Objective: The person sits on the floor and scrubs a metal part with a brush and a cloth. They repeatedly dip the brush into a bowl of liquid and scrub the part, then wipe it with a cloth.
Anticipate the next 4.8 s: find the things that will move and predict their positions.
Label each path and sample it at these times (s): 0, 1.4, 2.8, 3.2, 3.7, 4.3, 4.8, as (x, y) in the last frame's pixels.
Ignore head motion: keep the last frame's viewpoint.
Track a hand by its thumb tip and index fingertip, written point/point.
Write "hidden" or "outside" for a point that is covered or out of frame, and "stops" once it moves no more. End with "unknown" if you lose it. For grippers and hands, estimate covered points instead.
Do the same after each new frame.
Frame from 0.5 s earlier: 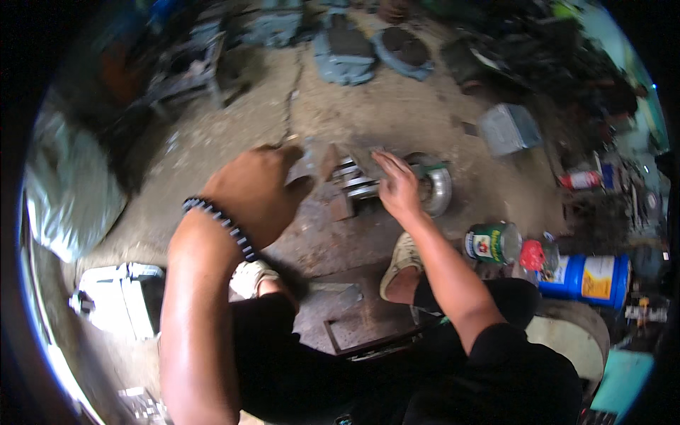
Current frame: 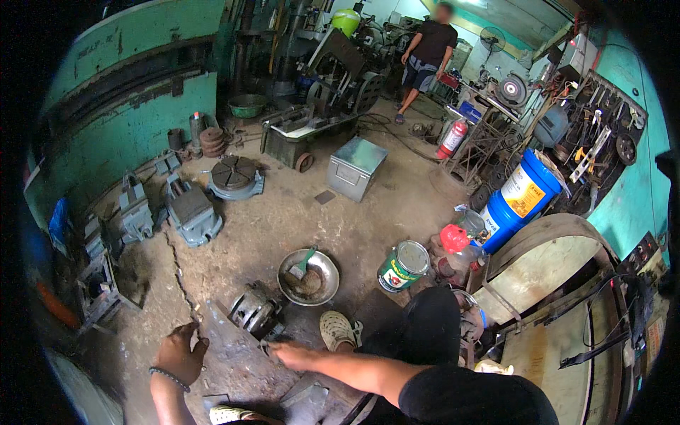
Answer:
small dirty gray-brown cloth: (269, 347) (262, 353) (286, 335) (283, 341) (286, 331) (284, 335) (296, 334)
left hand: (203, 343)/(194, 326) (196, 393)/(187, 379) (201, 412)/(186, 389) (203, 407)/(187, 386) (203, 408)/(189, 380) (202, 402)/(185, 383) (201, 406)/(184, 390)
right hand: (279, 355)/(270, 351) (268, 362)/(262, 346) (291, 343)/(287, 332) (289, 346)/(282, 342) (294, 335)/(284, 329) (288, 339)/(288, 338) (296, 346)/(297, 340)

